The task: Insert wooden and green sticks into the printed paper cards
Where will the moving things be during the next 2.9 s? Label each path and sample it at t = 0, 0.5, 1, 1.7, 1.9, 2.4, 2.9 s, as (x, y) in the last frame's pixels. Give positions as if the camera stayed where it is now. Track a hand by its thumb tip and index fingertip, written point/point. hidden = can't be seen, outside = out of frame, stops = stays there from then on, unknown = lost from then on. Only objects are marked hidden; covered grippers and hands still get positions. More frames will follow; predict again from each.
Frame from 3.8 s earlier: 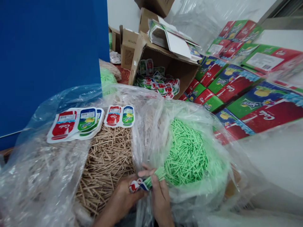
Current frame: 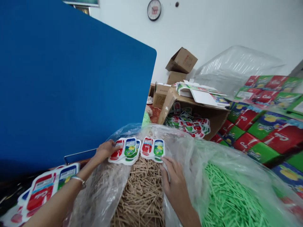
red and green printed card pouch: (123, 149) (116, 145) outside (98, 224) (99, 223) (95, 224) (91, 222)
left hand: (118, 142)/(115, 142) (113, 136)/(110, 139) (120, 223)/(116, 225) (94, 210)/(93, 214) (92, 211)/(91, 214) (90, 214)/(90, 211) (89, 220)/(84, 208)
right hand: (164, 167)/(160, 158) (176, 208)/(171, 195) (140, 225)/outside outside outside outside outside/(139, 220)

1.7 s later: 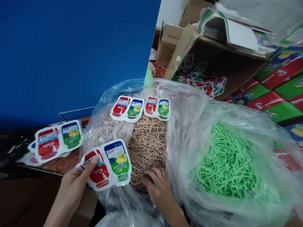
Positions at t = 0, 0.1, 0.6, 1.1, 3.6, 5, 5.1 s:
red and green printed card pouch: (107, 166) (107, 165) (103, 166) (98, 165) (108, 173) (135, 176) (136, 176)
bunch of wooden sticks: hidden hidden hidden hidden (148, 166) (170, 171) (171, 172)
left hand: (99, 157)/(100, 160) (98, 158)/(98, 160) (96, 161)/(96, 158) (96, 165)/(89, 156) (108, 158)/(107, 153) (139, 165)/(130, 161) (140, 164)/(131, 161)
right hand: (146, 181)/(140, 179) (147, 181)/(141, 173) (151, 181)/(143, 168) (147, 178)/(142, 162) (148, 169)/(143, 171) (166, 171)/(160, 167) (167, 172)/(161, 168)

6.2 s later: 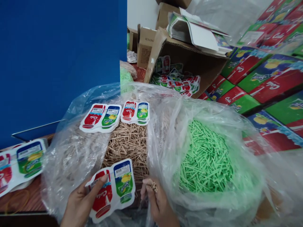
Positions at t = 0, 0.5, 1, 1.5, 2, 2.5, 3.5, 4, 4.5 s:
red and green printed card pouch: (112, 190) (110, 189) (108, 190) (126, 205) (133, 211) (139, 208) (141, 213) (138, 209) (127, 211)
bunch of wooden sticks: (154, 187) (149, 179) (143, 175) (151, 170) (140, 173) (143, 173) (143, 176) (148, 185) hidden
left hand: (112, 178)/(105, 175) (108, 176)/(103, 173) (105, 176)/(104, 179) (126, 184)/(121, 194) (136, 196)/(136, 186) (128, 189)/(134, 193) (142, 200)/(137, 203) (134, 188)/(137, 197) (126, 190)/(130, 208)
right hand: (149, 187)/(143, 183) (146, 181)/(139, 176) (142, 175)/(138, 175) (145, 163)/(144, 162) (136, 167)/(133, 176) (138, 168)/(135, 174) (138, 165)/(132, 171) (140, 184)/(135, 190) (135, 202)/(131, 178)

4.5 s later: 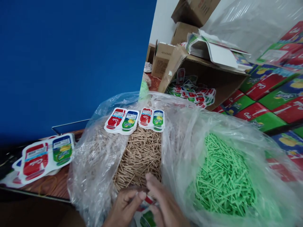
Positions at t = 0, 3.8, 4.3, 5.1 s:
red and green printed card pouch: (146, 211) hidden hidden (214, 221)
bunch of green sticks: hidden hidden (223, 182) (224, 190)
right hand: (153, 204)/(151, 179) (199, 189)/(195, 172) (218, 183)/(214, 179) (224, 187)/(214, 177)

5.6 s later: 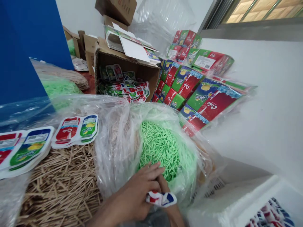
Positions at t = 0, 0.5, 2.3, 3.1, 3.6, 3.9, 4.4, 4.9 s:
red and green printed card pouch: (161, 199) (154, 198) hidden hidden hidden hidden outside outside
bunch of green sticks: (157, 175) (158, 176) (161, 173) (160, 181) (161, 183) (159, 190) (107, 208) (107, 202)
right hand: (147, 186)/(148, 168) (153, 172)/(148, 170) (158, 172)/(153, 170) (155, 180)/(151, 176) (156, 181)/(151, 177) (154, 187)/(148, 183) (107, 201)/(99, 207) (100, 194)/(98, 201)

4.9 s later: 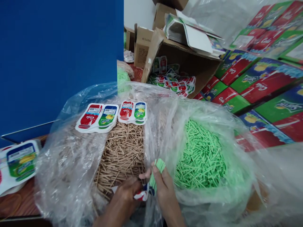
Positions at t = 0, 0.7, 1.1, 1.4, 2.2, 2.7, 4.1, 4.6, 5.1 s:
red and green printed card pouch: (139, 194) (132, 186) (124, 188) (114, 188) (116, 114) (130, 113) stops
red and green printed card pouch: (98, 117) (98, 117) (98, 117) (98, 117) (98, 117) (98, 117) (95, 116) (65, 128) (93, 211)
bunch of green sticks: (157, 174) (149, 183) hidden hidden hidden hidden hidden hidden hidden
left hand: (141, 190)/(146, 191) (139, 192)/(139, 189) (132, 195)/(132, 188) (122, 191)/(124, 179) (114, 99)/(115, 105) (129, 100)/(128, 95) (85, 107)/(83, 110) (48, 118)/(46, 125) (81, 201)/(80, 199)
right hand: (153, 165)/(148, 170) (155, 184)/(152, 166) (140, 193)/(132, 188) (131, 189)/(130, 167) (122, 110)/(127, 111) (140, 110)/(142, 106) (126, 187)/(120, 180) (130, 183)/(129, 167) (107, 207)/(104, 204)

